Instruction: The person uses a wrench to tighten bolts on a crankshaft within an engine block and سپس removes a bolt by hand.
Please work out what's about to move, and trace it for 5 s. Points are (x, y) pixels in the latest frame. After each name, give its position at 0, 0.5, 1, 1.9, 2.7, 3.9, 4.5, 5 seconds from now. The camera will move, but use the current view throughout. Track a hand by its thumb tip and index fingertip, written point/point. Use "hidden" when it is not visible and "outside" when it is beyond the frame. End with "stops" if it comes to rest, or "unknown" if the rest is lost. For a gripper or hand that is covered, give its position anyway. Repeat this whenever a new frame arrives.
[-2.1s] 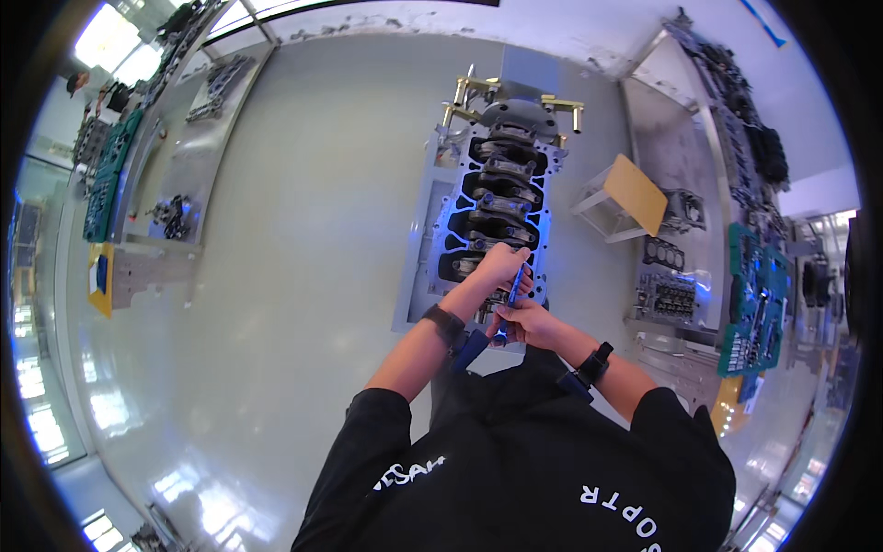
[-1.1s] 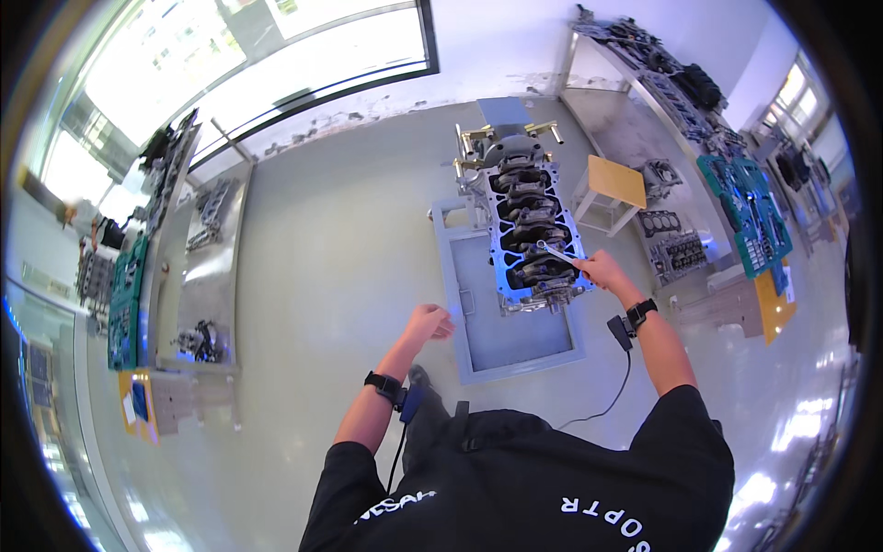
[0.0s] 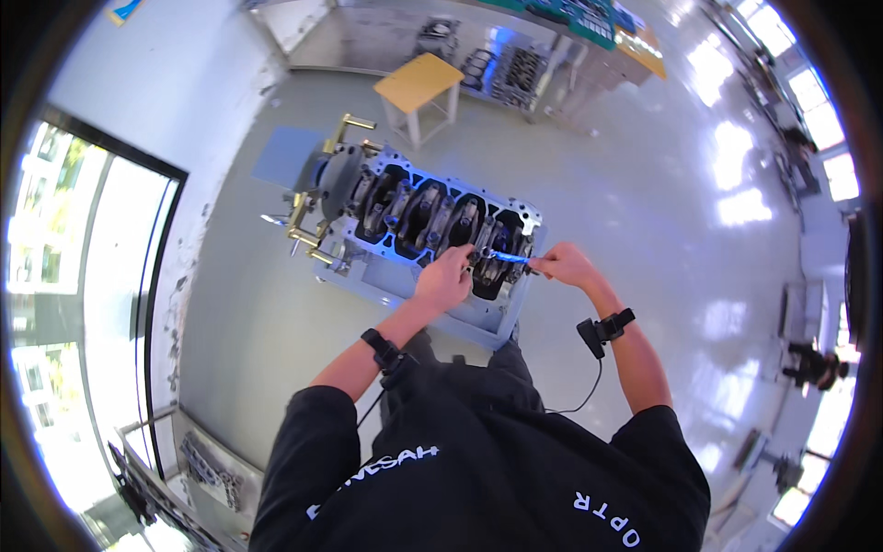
silver combination wrench: (513, 258) (503, 276) (499, 280) (492, 282) (511, 257) (463, 308) (500, 286) (498, 258)
left hand: (466, 272)/(472, 249) (470, 265)/(483, 247) (457, 278)/(480, 254) (450, 273)/(474, 255) (453, 281)/(480, 253) (459, 277)/(484, 254) (448, 275)/(469, 266) (448, 279)/(476, 262)
right hand: (532, 258)/(554, 274) (519, 283)/(533, 307) (507, 287)/(519, 307) (503, 302)/(501, 306) (526, 259)/(537, 269) (459, 308)/(453, 315) (519, 305)/(513, 303) (522, 254)/(540, 253)

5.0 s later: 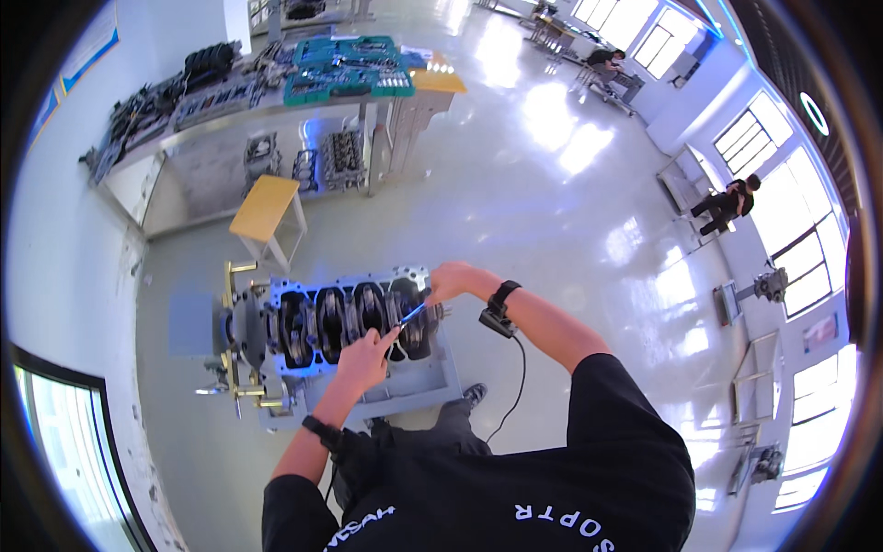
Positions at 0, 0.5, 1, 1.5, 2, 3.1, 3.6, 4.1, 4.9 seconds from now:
silver combination wrench: (415, 312) (417, 306) (378, 358) (419, 326) (415, 312) (440, 281) (448, 290) (436, 338) (443, 310)
left hand: (386, 351)/(401, 324) (386, 353)/(400, 317) (381, 342)/(401, 318) (383, 339)/(389, 323) (380, 355)/(392, 322) (412, 348)/(414, 311) (409, 344)/(414, 315) (392, 354)/(405, 314) (373, 365)/(380, 353)
right hand: (433, 297)/(446, 288) (428, 296)/(440, 282) (364, 363)/(358, 368) (434, 337)/(439, 337) (429, 309)/(445, 305) (443, 270)/(458, 261) (451, 286)/(471, 286) (441, 332)/(458, 343) (453, 311)/(462, 318)

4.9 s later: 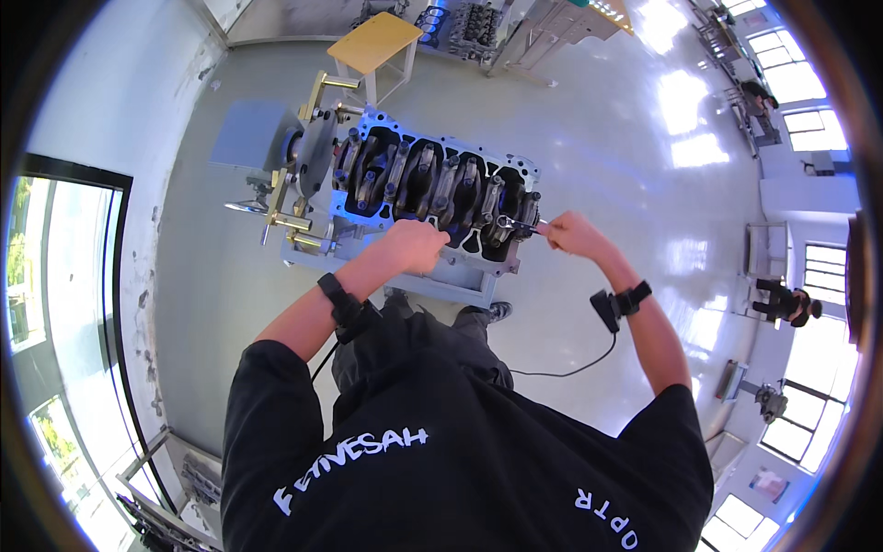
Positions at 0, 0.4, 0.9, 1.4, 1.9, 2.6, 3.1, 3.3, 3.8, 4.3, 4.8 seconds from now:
silver combination wrench: (531, 228) (509, 204) (492, 249) (527, 232) (508, 207) (517, 204) (472, 253) (514, 234) (505, 199) (517, 199) (497, 197)
left hand: (433, 252)/(445, 242) (403, 259)/(410, 249) (409, 254)/(417, 234) (407, 255)/(416, 225) (411, 266)/(416, 227) (417, 264)/(418, 225) stops
right hand: (541, 234)/(545, 246) (514, 198)/(538, 189) (489, 244)/(496, 264) (539, 234)/(543, 235) (521, 195)/(528, 189) (532, 198)/(542, 195) (467, 256)/(462, 268) (527, 239)/(530, 243) (510, 187)/(529, 178) (526, 188)/(539, 177) (500, 185)/(505, 165)

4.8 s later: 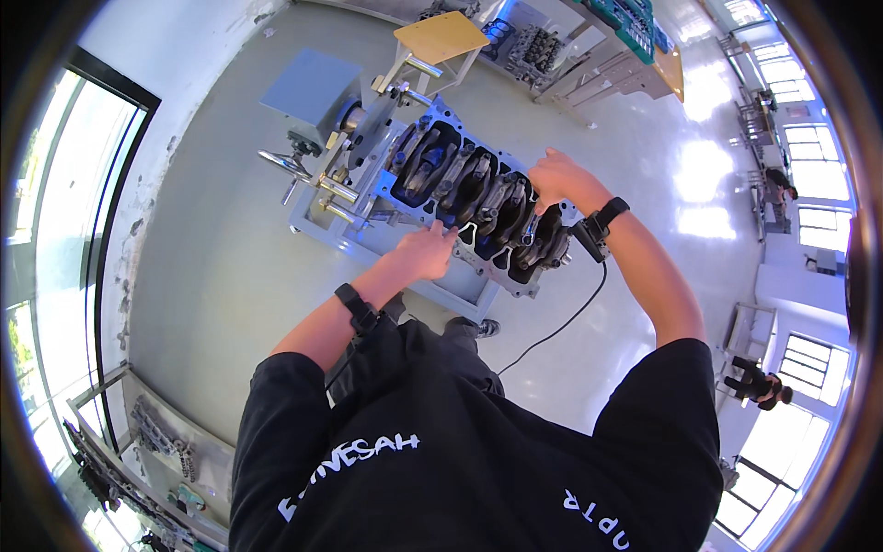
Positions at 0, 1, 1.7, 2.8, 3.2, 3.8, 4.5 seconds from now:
silver combination wrench: (534, 221) (503, 253) (545, 225) (544, 236) (484, 236) (542, 234) (540, 223)
left hand: (442, 258)/(451, 228) (430, 251)/(450, 225) (430, 252)/(451, 224) (429, 250)/(451, 226) (424, 250)/(447, 224) (428, 252)/(453, 223) (433, 254)/(455, 225)
right hand: (540, 211)/(549, 194) (498, 264)/(487, 270) (560, 222)/(565, 215) (555, 244)/(563, 244) (479, 230)/(466, 235) (553, 234)/(573, 221) (547, 226)/(567, 205)

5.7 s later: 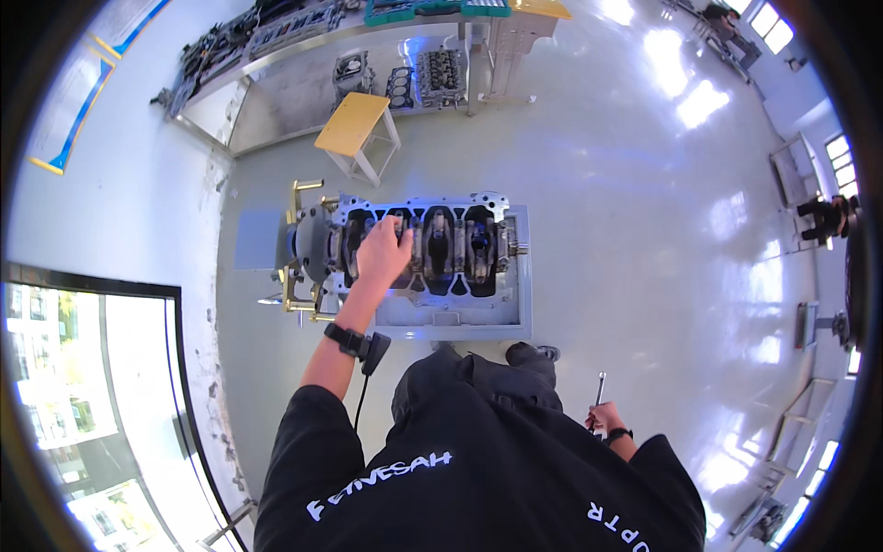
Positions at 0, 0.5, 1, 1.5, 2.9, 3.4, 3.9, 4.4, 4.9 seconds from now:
silver combination wrench: (599, 397) (608, 433) (648, 396) hidden outside hidden hidden hidden hidden
left hand: (414, 232)/(401, 225) (399, 210)/(387, 207) (389, 224)/(386, 222) (393, 237)/(390, 237) (407, 250)/(406, 267) (415, 226)/(407, 227) (428, 238)/(416, 254) (422, 239)/(423, 244) (416, 241)/(419, 243)
right hand: (594, 408)/(591, 413) (597, 443)/(594, 450) (638, 406)/(635, 411) (668, 305)/(669, 313) (463, 59)/(466, 63) (386, 94)/(388, 96) (396, 238)/(394, 243) (416, 236)/(407, 244) (405, 237)/(401, 247)

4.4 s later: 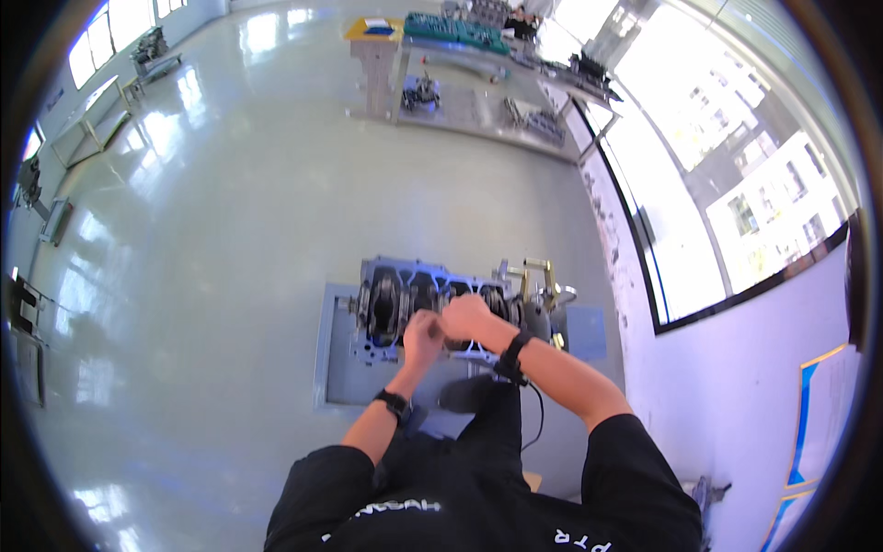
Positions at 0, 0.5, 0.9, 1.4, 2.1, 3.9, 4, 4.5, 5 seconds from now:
right hand: (448, 325)/(456, 323) (458, 325)/(461, 319) (458, 324)/(459, 318) (453, 321)/(458, 317) (451, 321)/(456, 315) (452, 317)/(459, 308) stops

